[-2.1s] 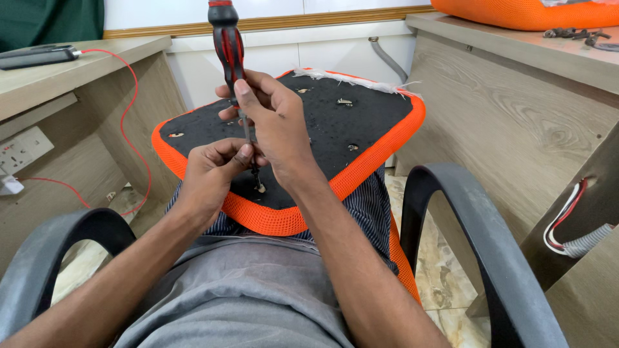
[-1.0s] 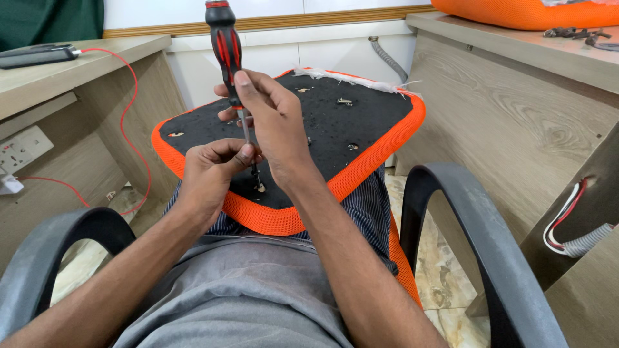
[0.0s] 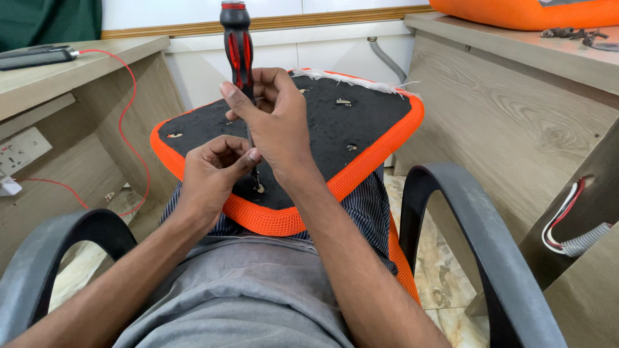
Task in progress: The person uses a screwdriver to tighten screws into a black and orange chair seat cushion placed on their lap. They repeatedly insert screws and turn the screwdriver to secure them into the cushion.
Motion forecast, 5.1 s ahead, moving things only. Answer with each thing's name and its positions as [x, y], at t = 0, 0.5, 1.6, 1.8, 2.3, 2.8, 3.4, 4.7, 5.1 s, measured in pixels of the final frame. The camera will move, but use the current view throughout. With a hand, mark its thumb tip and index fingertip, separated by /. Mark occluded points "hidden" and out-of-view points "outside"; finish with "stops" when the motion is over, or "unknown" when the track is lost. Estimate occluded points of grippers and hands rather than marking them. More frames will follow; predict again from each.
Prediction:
red and black screwdriver: [244, 83] [239, 84] [243, 86] [244, 86] [238, 87] [227, 87] [236, 86] [240, 88] [245, 88]
right hand: [225, 86]/[241, 78] [237, 81]/[232, 77] [240, 76]/[228, 80] [241, 74]/[229, 76] [242, 77]/[230, 76] [232, 81]/[224, 77] [224, 88]/[234, 78] [234, 77]/[228, 78] [239, 79]/[234, 78]

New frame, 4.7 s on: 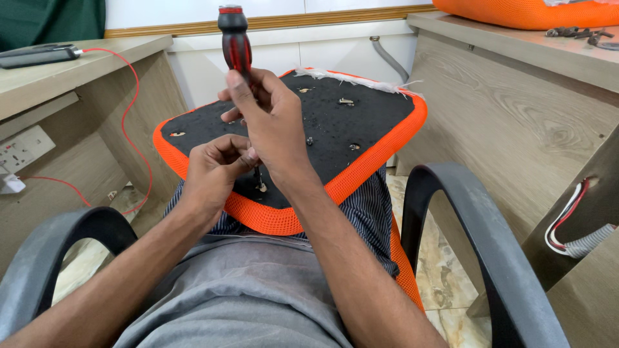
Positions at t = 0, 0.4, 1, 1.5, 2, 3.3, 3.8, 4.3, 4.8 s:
right hand: [236, 75]/[230, 76] [241, 77]/[236, 75] [239, 77]/[232, 76] [230, 80]/[226, 81] [227, 81]/[223, 82] [224, 84]/[224, 84] [233, 79]/[230, 80] [234, 79]/[231, 80] [238, 80]/[234, 76]

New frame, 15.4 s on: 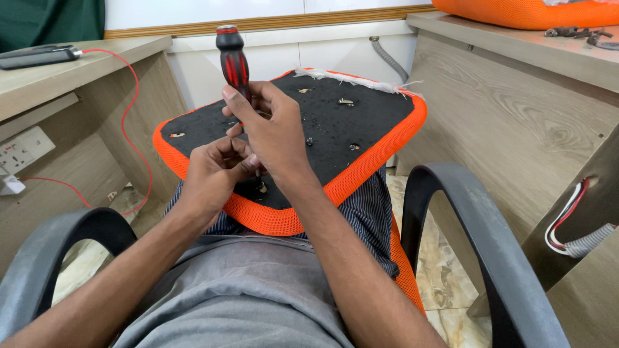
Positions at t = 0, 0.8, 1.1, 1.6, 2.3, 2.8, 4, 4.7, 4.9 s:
right hand: [228, 90]/[229, 90] [227, 92]/[230, 93] [229, 90]/[230, 94] [237, 82]/[230, 97] [238, 85]/[235, 97] [227, 89]/[227, 102] [223, 103]/[250, 97] [228, 99]/[235, 88] [222, 98]/[220, 92]

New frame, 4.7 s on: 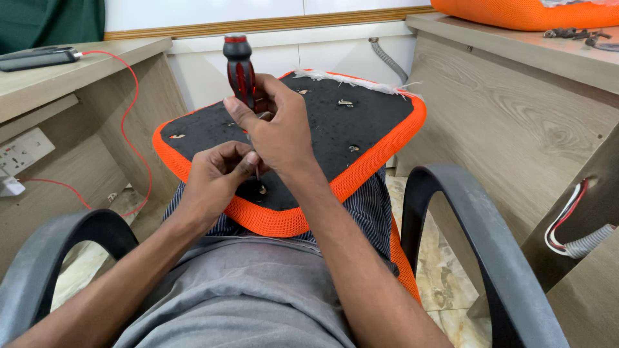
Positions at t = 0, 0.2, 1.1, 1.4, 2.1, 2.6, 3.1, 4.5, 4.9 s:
red and black screwdriver: [247, 108] [235, 108] [239, 109] [242, 110] [290, 89] [350, 115] [351, 117] [370, 112] [366, 113]
black and orange seat cushion: [292, 144] [292, 144] [292, 144] [292, 144] [292, 144] [289, 145] [288, 143] [278, 134] [284, 132]
left hand: [256, 156]/[264, 162] [259, 157]/[264, 165] [257, 157]/[266, 170] [258, 161]/[268, 174] [237, 136]/[250, 139] [196, 159]/[204, 144] [190, 173]/[204, 150] [167, 147]/[162, 160] [161, 147]/[159, 152]
right hand: [227, 101]/[235, 90] [221, 100]/[220, 94] [230, 103]/[223, 102] [237, 116]/[229, 107] [282, 86]/[283, 78] [351, 102]/[357, 105] [350, 106]/[361, 108] [380, 98]/[382, 104] [371, 105]/[385, 109]

